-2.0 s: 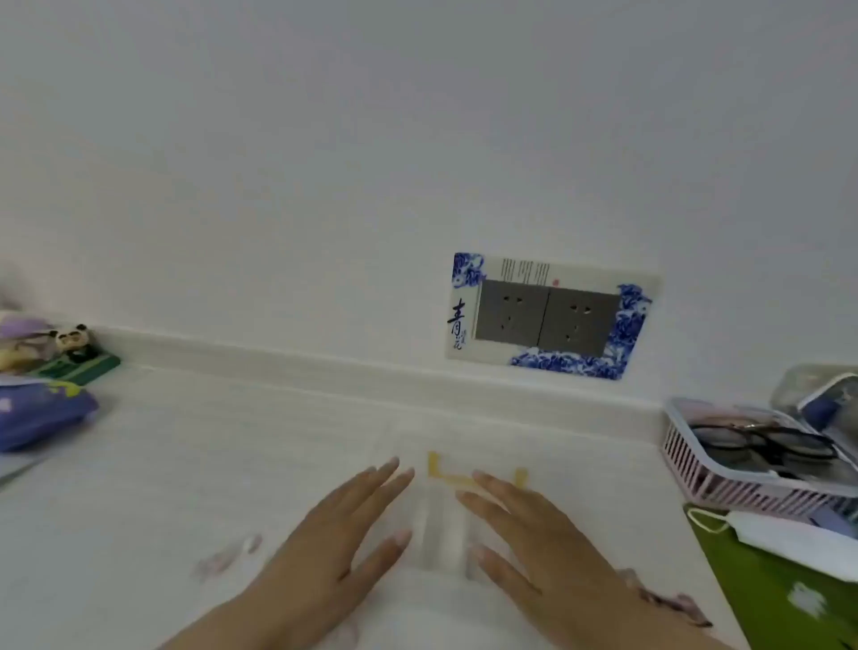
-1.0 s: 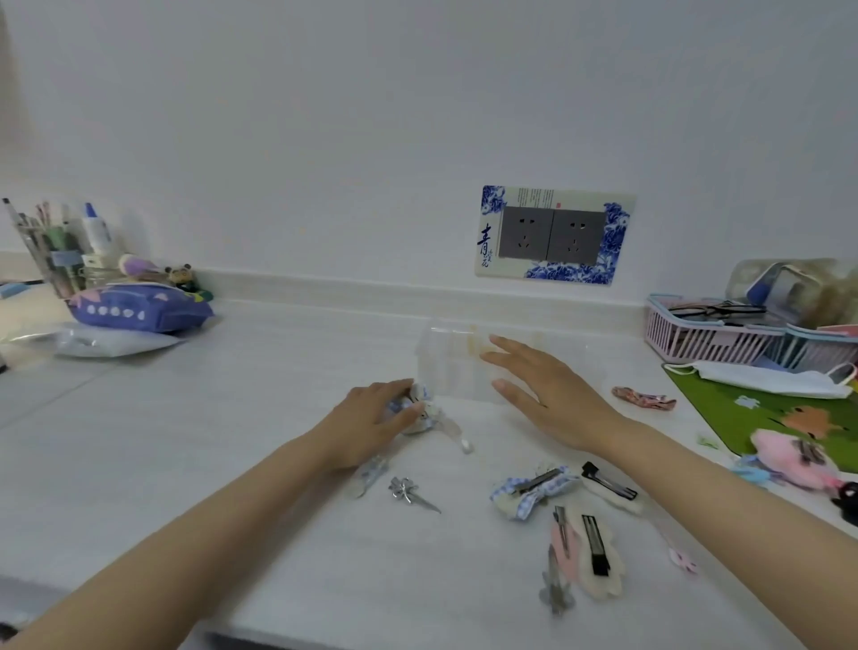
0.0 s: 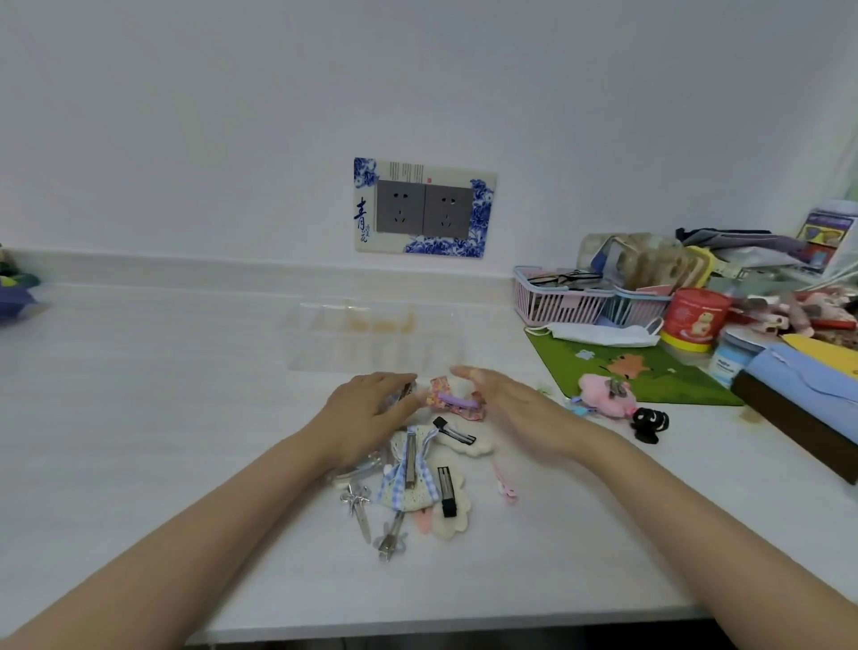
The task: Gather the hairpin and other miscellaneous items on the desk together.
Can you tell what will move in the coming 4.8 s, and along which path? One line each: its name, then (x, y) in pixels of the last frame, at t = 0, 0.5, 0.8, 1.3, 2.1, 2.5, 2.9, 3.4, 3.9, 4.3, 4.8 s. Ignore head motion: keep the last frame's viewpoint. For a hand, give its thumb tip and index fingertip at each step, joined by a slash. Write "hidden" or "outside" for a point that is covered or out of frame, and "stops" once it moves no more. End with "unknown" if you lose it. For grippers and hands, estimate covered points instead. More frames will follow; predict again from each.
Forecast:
transparent storage box: (377, 338) (377, 338) (377, 338) (377, 338) (377, 338) (377, 338) (377, 338) (377, 338) (388, 346) (408, 341) (408, 341)
pink plush hair clip: (606, 394) (538, 412) (491, 424) (486, 425) (464, 421) (467, 432) (420, 437) (416, 423) stops
orange floral bow clip: (456, 399) (448, 419) (448, 419) (448, 419) (438, 418) (433, 418) (399, 419) (392, 399) stops
blue gingham lace bow clip: (399, 395) (408, 400) (399, 400) (385, 400) (397, 413) (404, 419) (369, 405) stops
blue gingham lace bow clip: (409, 466) (407, 463) (408, 454) (409, 456) (403, 470) (401, 470) (373, 475) (359, 475) stops
small white plush hair clip: (460, 436) (460, 436) (460, 436) (460, 436) (460, 436) (438, 467) (406, 467) (391, 459) stops
large cream scalloped hair clip: (448, 497) (448, 497) (448, 497) (448, 497) (448, 497) (448, 497) (426, 506) (422, 517) stops
black claw clip: (649, 423) (649, 423) (649, 423) (592, 432) (501, 446) (511, 458) (456, 466) (452, 454) stops
flat blue hair clip: (578, 406) (530, 424) (476, 468) (475, 475) (436, 475) stops
silver bow hair clip: (357, 504) (357, 504) (357, 504) (357, 504) (357, 504) (355, 525) (340, 514) (321, 499) stops
small yellow hair clip: hidden hidden (501, 471) (478, 474) (440, 479) stops
left hand: (423, 391)/(417, 374) (435, 465)/(416, 391) (433, 465)/(414, 388) (441, 538)/(419, 408) (455, 393)/(434, 389) (414, 530)/(407, 389) (408, 545)/(389, 403) (341, 382)/(315, 315) (363, 374)/(335, 324) (372, 348)/(352, 307) (348, 342)/(339, 326)
right hand: (475, 374)/(448, 377) (527, 399)/(520, 395) (496, 393)/(479, 375) (481, 467)/(498, 403) (462, 365)/(445, 388) (477, 403)/(458, 387) (389, 525)/(399, 410) (424, 365)/(435, 321) (449, 362)/(458, 350) (428, 397)/(420, 372) (408, 436)/(402, 402)

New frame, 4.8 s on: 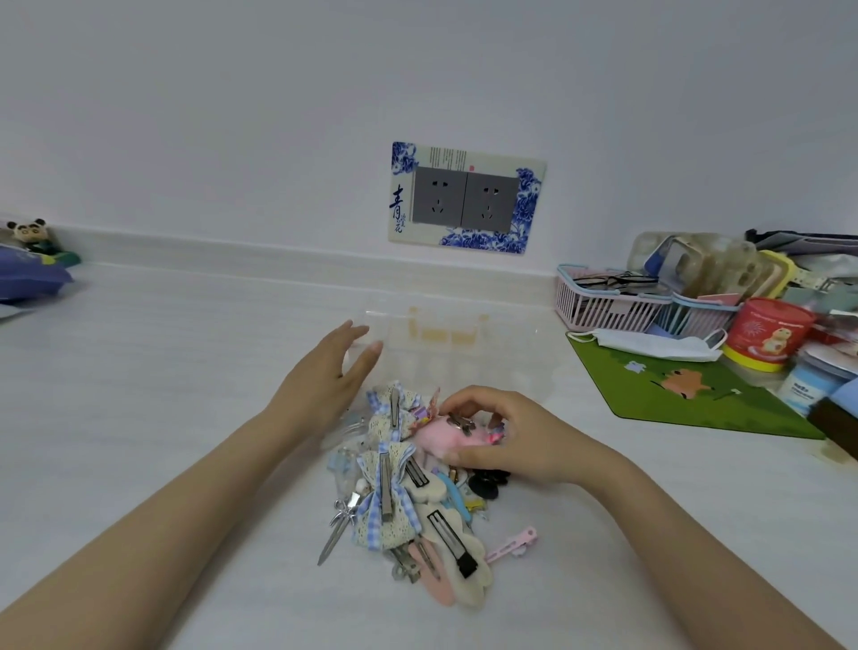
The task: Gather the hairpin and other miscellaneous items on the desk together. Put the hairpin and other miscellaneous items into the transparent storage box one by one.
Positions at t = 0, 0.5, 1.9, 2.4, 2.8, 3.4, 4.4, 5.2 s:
pink plush hair clip: (453, 436) (518, 357) (525, 355) stops
orange floral bow clip: (424, 413) (424, 413) (449, 429) (455, 384) (516, 320) hidden hidden hidden
blue gingham lace bow clip: (393, 413) (393, 413) (393, 413) (393, 413) (393, 413) (393, 413) (428, 424) (450, 347)
left hand: (379, 343)/(370, 323) (437, 341)/(444, 311) (445, 396)/(445, 379) (443, 359)/(445, 375) (424, 330)/(423, 320) (417, 349)/(421, 340) (424, 385)/(423, 391) (415, 328)/(426, 348)
right hand: (441, 452)/(435, 413) (523, 338)/(512, 341) (451, 397)/(464, 409) (452, 377)/(460, 366) (505, 312)/(526, 319) (495, 325)/(486, 354) (431, 393)/(423, 369) (448, 363)/(456, 322)

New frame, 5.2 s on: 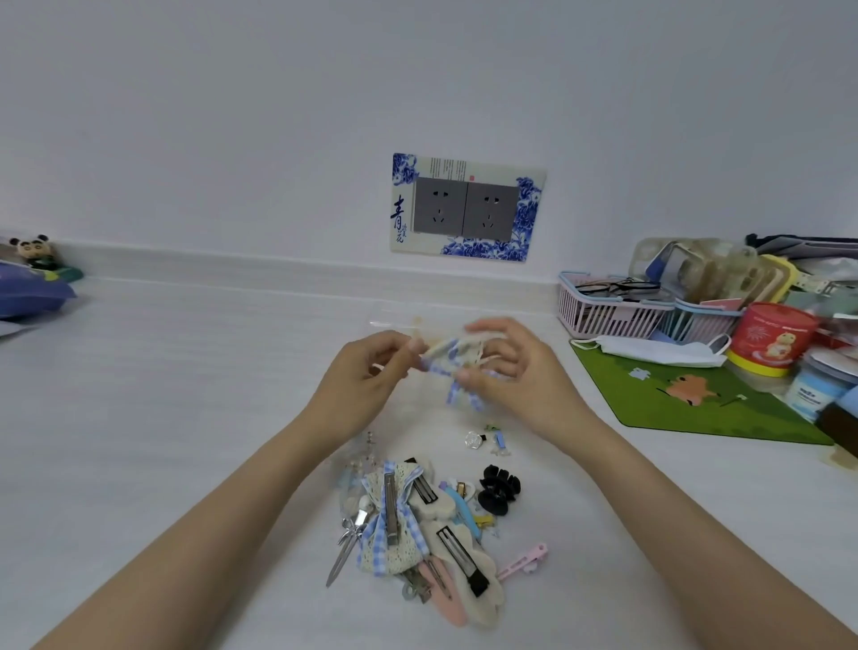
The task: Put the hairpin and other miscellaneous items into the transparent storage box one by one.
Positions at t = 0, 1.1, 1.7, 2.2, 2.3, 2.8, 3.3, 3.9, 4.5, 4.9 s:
blue gingham lace bow clip: (456, 359) hidden (472, 365) (472, 365) (472, 365) hidden hidden hidden hidden hidden
blue gingham lace bow clip: (390, 516) (390, 516) (390, 516) (398, 507) (407, 459) (480, 357) (473, 345) (473, 348) stops
small white plush hair clip: (428, 495) (428, 495) (428, 495) (428, 495) (428, 495) (428, 495) (428, 495) (428, 495) (431, 476) (448, 444)
left hand: (421, 341)/(431, 360) (414, 364)/(420, 352) (415, 484)/(408, 462) (425, 445)/(402, 452) (419, 396)/(400, 409) (441, 330)/(440, 348) (431, 366)/(441, 355) (434, 373)/(445, 360) (422, 494)/(446, 465) (440, 448)/(447, 443)
right hand: (454, 375)/(461, 334) (467, 348)/(480, 379) (423, 450)/(417, 448) (450, 427)/(442, 422) (443, 436)/(437, 408) (483, 366)/(493, 351) (455, 319)/(470, 322) (465, 335)/(467, 365) (455, 472)/(445, 455) (457, 453)/(442, 433)

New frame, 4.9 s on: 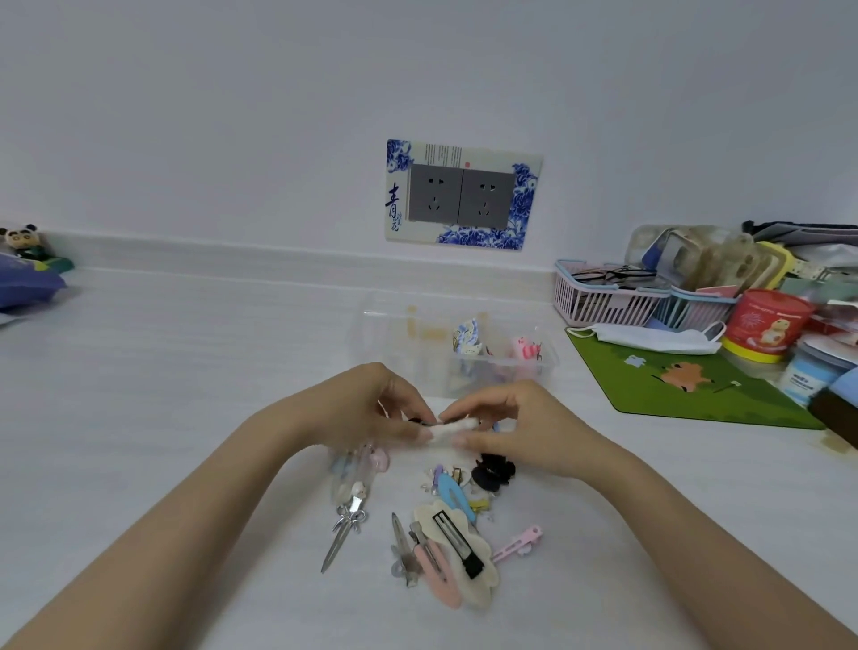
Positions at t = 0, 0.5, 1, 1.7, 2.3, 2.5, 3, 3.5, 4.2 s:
small white plush hair clip: (442, 430) (510, 324) (497, 355) stops
large cream scalloped hair clip: (460, 548) (460, 548) (460, 548) (460, 548) (460, 548) (460, 548) (460, 548) (460, 548) (464, 482)
black claw clip: (492, 472) (492, 472) (492, 472) (491, 470) (485, 336) (436, 326) (435, 333) (434, 349) (432, 372)
left hand: (434, 435)/(441, 430) (456, 370)/(457, 341) (451, 378)/(455, 347) (472, 470)/(466, 452) (422, 366)/(420, 338) (410, 365)/(405, 331) (432, 368)/(432, 317) (454, 407)/(451, 398) (446, 442)/(436, 442)
right hand: (451, 439)/(436, 419) (519, 298)/(521, 287) (501, 313)/(491, 335) (483, 454)/(476, 441) (495, 327)/(497, 329) (442, 315)/(446, 319) (444, 336)/(448, 339) (472, 372)/(468, 372) (450, 490)/(446, 448)

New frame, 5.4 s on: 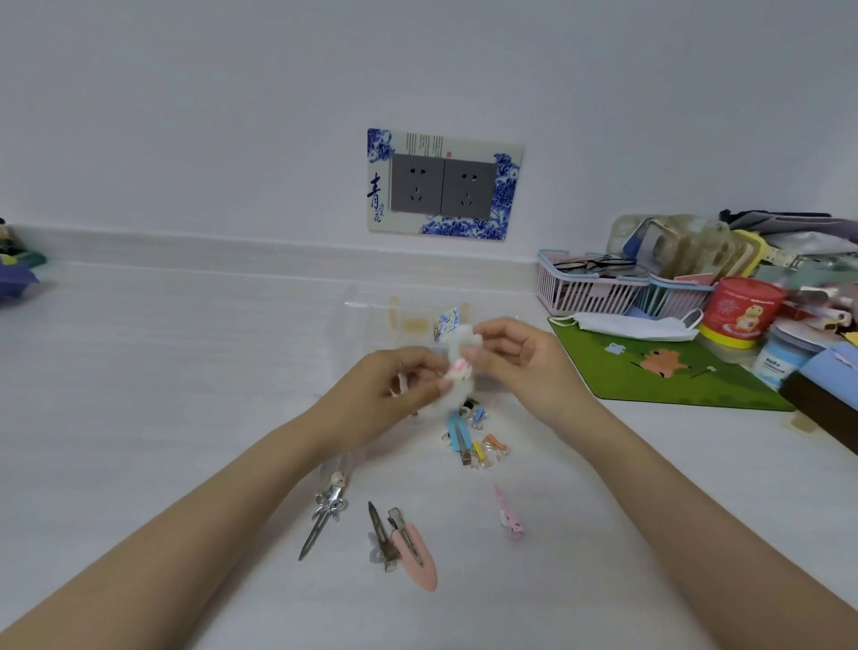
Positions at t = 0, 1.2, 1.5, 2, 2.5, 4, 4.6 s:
large cream scalloped hair clip: (460, 366) (473, 333) stops
flat blue hair clip: (459, 434) (459, 434) (456, 431) (441, 413) (398, 295) hidden hidden
clear clip with blue ornament: hidden hidden hidden hidden (332, 419) (350, 416) (388, 308)
clear clip with pink ornament: hidden hidden hidden hidden (329, 401) (336, 404) (335, 351)
small purple hair clip: (418, 464) (418, 464) (413, 407) (411, 426) stops
left hand: (454, 380)/(457, 381) (421, 365)/(431, 349) (419, 406)/(431, 391) (410, 387)/(414, 390) (350, 345)/(359, 326) (330, 413)/(319, 405) (332, 351)/(323, 342)
right hand: (461, 351)/(463, 336) (473, 361)/(469, 361) (451, 434)/(469, 417) (448, 426)/(459, 424) (400, 299)/(395, 283) (353, 422)/(362, 413) (388, 292)/(394, 294)

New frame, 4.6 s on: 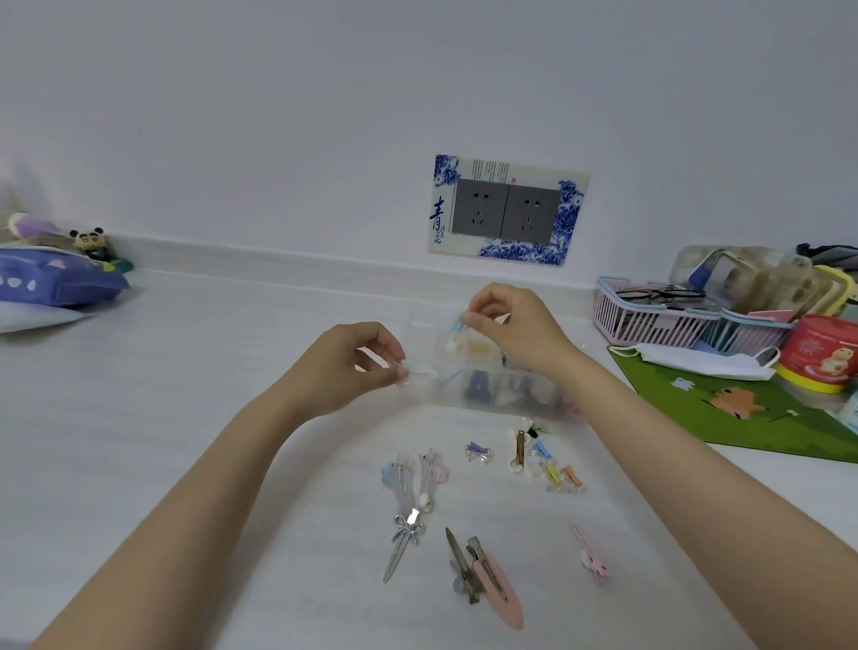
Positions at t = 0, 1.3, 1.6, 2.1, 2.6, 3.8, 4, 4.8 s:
clear clip with pink ornament: (409, 371) (458, 326) (447, 348) (448, 353) hidden hidden hidden hidden
clear clip with pink ornament: (432, 477) (432, 477) (432, 477) (427, 480) (452, 359) hidden hidden hidden
clear clip with blue ornament: (397, 480) (397, 480) (397, 480) (397, 480) (397, 480) (397, 480) (397, 480) (440, 393)
left hand: (407, 372)/(400, 362) (418, 372)/(419, 347) (420, 373)/(421, 352) (450, 477)/(433, 453) (456, 357)/(426, 358) (424, 377)/(418, 339) (420, 387)/(404, 346) (436, 377)/(420, 385)
right hand: (460, 315)/(466, 318) (462, 301)/(466, 312) (440, 333)/(450, 343) (476, 385)/(470, 392) (466, 377)/(465, 372) (453, 337)/(447, 362) (464, 361)/(440, 382) (447, 405)/(453, 393)

